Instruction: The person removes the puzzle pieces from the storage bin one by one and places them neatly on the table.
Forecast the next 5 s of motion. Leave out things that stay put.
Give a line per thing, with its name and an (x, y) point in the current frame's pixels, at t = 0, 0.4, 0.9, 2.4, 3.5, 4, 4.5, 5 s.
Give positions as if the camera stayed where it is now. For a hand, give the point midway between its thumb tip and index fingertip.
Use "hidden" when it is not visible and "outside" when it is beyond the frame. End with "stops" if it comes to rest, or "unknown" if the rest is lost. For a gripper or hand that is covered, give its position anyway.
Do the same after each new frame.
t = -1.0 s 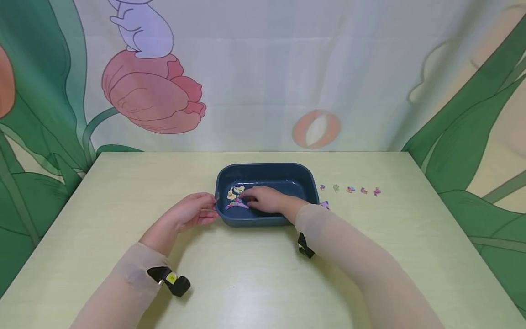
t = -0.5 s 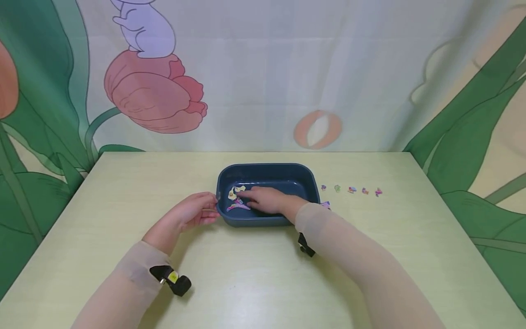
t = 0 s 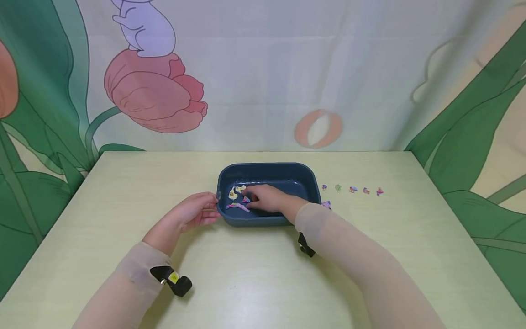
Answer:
small purple triangular puzzle piece: (246, 199) (246, 200) (247, 201) (294, 190) (319, 189) (337, 193) (342, 205) (343, 207)
right hand: (245, 198) (247, 198) (248, 198) (294, 190) (316, 187) (333, 191) (337, 201) (337, 203)

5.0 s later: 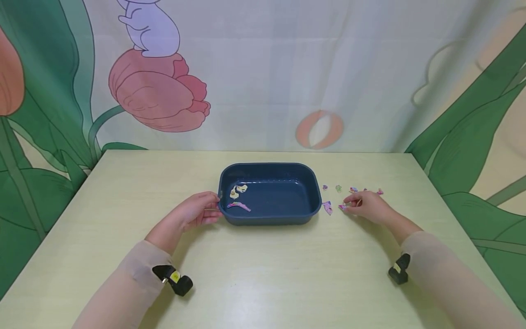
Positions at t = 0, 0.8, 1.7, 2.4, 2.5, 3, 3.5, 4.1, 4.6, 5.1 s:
cream pony-face puzzle piece: (242, 188) (242, 188) (242, 188) (242, 188) (242, 188) (242, 188) (237, 198) (236, 201) (236, 200) (239, 196)
right hand: (338, 204) (321, 184) (266, 179) (242, 180) (240, 181) (246, 189) (246, 198) stops

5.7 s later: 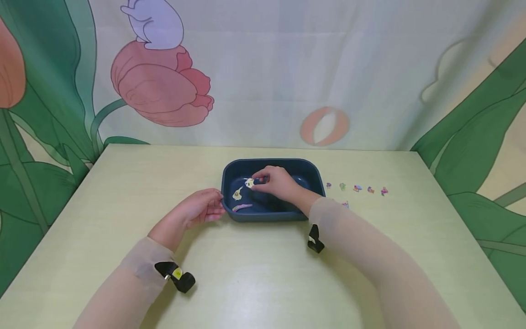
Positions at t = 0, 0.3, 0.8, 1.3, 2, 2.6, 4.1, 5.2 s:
cream pony-face puzzle piece: (250, 183) (261, 185) (276, 188) (303, 187) (335, 192) (355, 198) (358, 206) (358, 206)
right hand: (253, 183) (264, 185) (279, 188) (303, 187) (331, 191) (349, 197) (345, 188) (282, 179)

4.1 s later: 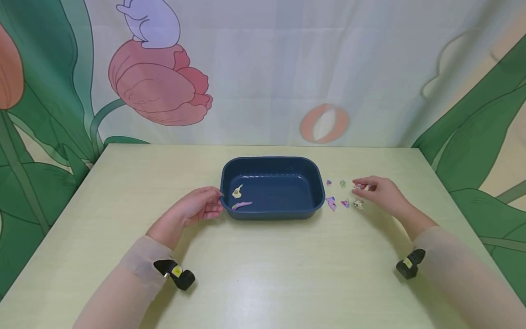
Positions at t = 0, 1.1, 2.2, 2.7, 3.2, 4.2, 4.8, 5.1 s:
cream puzzle piece with thin tip: (238, 192) (238, 192) (238, 192) (236, 193) (238, 191) (274, 185) (299, 188) (313, 186)
right hand: (345, 186) (282, 177) (242, 188) (240, 191) (240, 188) (274, 183) (297, 185) (311, 183)

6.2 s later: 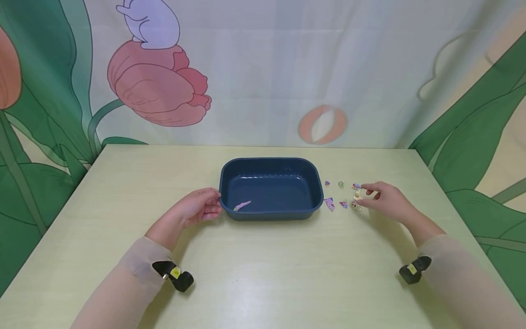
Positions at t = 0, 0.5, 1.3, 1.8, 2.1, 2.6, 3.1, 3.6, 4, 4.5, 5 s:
cream puzzle piece with thin tip: (358, 196) (370, 203) (372, 205) stops
right hand: (351, 192) (361, 199) (362, 201) (352, 190) (342, 185) (311, 179) (278, 178) (253, 190) (251, 199) stops

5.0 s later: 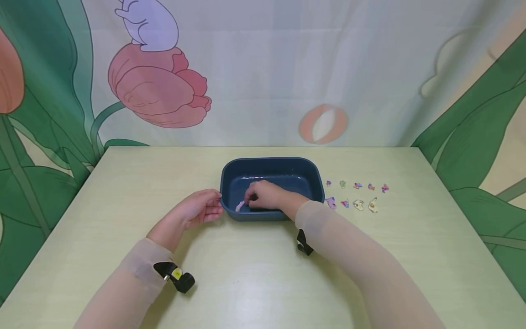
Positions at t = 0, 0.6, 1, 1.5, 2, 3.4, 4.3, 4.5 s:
long curved pink puzzle piece: (240, 205) (236, 204) (237, 206) (241, 206) (243, 207) (244, 200) (258, 187) (267, 186)
right hand: (248, 199) (240, 201) (239, 202) (242, 202) (246, 203) (247, 197) (260, 187) (269, 185)

